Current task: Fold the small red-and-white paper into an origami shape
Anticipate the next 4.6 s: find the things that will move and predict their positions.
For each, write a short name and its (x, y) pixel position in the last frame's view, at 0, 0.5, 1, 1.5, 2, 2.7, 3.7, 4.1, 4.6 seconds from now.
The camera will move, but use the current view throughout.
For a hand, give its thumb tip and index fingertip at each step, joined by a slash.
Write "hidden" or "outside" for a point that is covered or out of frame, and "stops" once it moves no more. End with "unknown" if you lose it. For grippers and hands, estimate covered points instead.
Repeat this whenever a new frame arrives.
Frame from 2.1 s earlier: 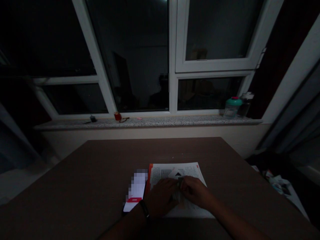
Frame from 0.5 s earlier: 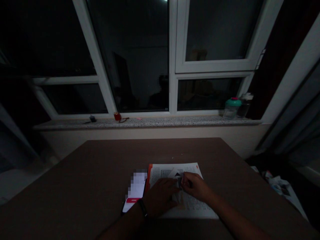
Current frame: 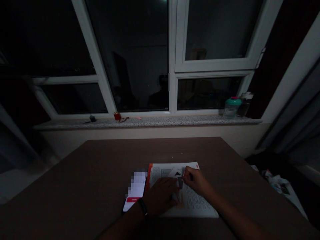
left hand: (178, 205)/(181, 191) (177, 205)/(182, 191) (178, 205)/(182, 190) (177, 204)/(182, 190) (177, 205)/(182, 191) (177, 205)/(181, 191) (177, 204)/(181, 193) (179, 206)/(181, 196) (169, 193)/(182, 192)
right hand: (185, 178)/(187, 180) (186, 176)/(188, 178) (185, 184)/(187, 186) (185, 187)/(187, 188) (185, 196)/(187, 196) (184, 197)/(186, 197) (186, 182)/(188, 184) (188, 180)/(189, 182) (191, 175)/(189, 174)

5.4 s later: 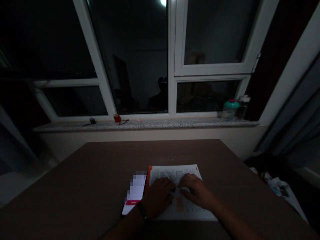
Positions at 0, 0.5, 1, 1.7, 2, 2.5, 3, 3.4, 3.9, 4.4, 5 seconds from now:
left hand: (170, 197)/(176, 190) (172, 200)/(179, 191) (172, 195)/(174, 184) (163, 190)/(172, 183) (166, 194)/(171, 180) (167, 193)/(171, 182) (175, 202)/(175, 184) (174, 196)/(175, 184) (172, 189)/(173, 178) (176, 197)/(181, 193) (177, 206)/(183, 195)
right hand: (184, 191)/(180, 189) (185, 188)/(181, 185) (182, 195)/(176, 188) (189, 189)/(181, 186) (183, 190)/(179, 188) (183, 192)/(177, 190) (181, 201)/(177, 188) (181, 198)/(177, 188) (179, 189)/(177, 187) (178, 177)/(182, 185) (183, 180)/(181, 179)

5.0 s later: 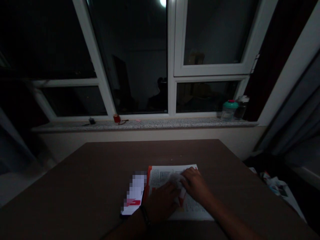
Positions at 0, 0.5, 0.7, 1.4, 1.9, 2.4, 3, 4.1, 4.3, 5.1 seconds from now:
left hand: (177, 206)/(183, 195) (183, 210)/(182, 198) (185, 212)/(183, 199) (186, 220)/(186, 199) (188, 218)/(188, 198) (184, 208)/(188, 199) (181, 205)/(182, 196) (178, 208)/(179, 195) (178, 211)/(179, 195) (178, 219)/(179, 202)
right hand: (183, 180)/(180, 179) (183, 180)/(180, 178) (183, 177)/(181, 178) (184, 178)/(180, 175) (185, 177)/(181, 174) (185, 177)/(181, 174) (183, 177)/(181, 175) (185, 188)/(174, 182) (186, 189)/(175, 184) (183, 189)/(174, 182)

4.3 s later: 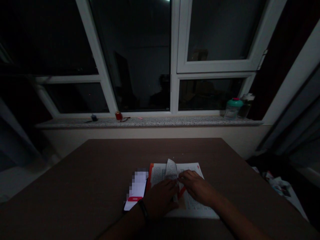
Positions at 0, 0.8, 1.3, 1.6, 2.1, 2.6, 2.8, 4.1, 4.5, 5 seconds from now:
left hand: (180, 208)/(181, 192) (179, 216)/(181, 199) (178, 219)/(183, 197) (179, 220)/(183, 199) (180, 212)/(179, 196) (180, 210)/(183, 193) (179, 213)/(184, 190) (180, 212)/(182, 196) (180, 212)/(180, 198) (178, 210)/(182, 193)
right hand: (188, 186)/(177, 182) (185, 186)/(176, 179) (182, 186)/(176, 180) (182, 189)/(176, 180) (182, 197)/(176, 179) (183, 189)/(175, 180) (182, 186)/(175, 179) (181, 189)/(179, 181) (184, 178)/(181, 179) (180, 193)/(180, 181)

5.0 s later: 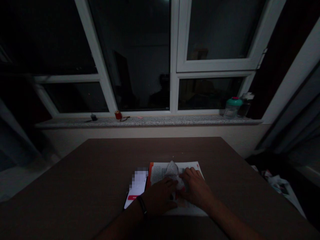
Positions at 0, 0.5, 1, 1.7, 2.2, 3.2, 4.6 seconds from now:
small red-and-white folded paper: (175, 179) (175, 179) (175, 179) (175, 180) (173, 182) (170, 186) (171, 182)
left hand: (177, 208)/(181, 191) (179, 208)/(183, 190) (178, 205)/(178, 199) (180, 211)/(183, 191) (166, 183)/(165, 177) (165, 179)/(161, 181) (166, 180)/(164, 177)
right hand: (180, 191)/(179, 179) (180, 186)/(179, 180) (183, 180)/(180, 181) (184, 181)/(178, 180) (183, 185)/(177, 183) (178, 193)/(174, 192) (179, 188)/(175, 186)

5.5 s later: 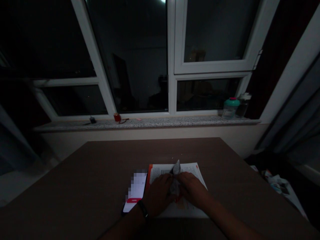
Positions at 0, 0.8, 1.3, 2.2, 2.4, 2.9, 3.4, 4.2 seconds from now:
left hand: (174, 196)/(177, 180) (180, 198)/(179, 188) (178, 202)/(179, 191) (181, 213)/(181, 195) (180, 214)/(181, 194) (180, 215)/(182, 195) (180, 221)/(184, 201) (178, 207)/(180, 194)

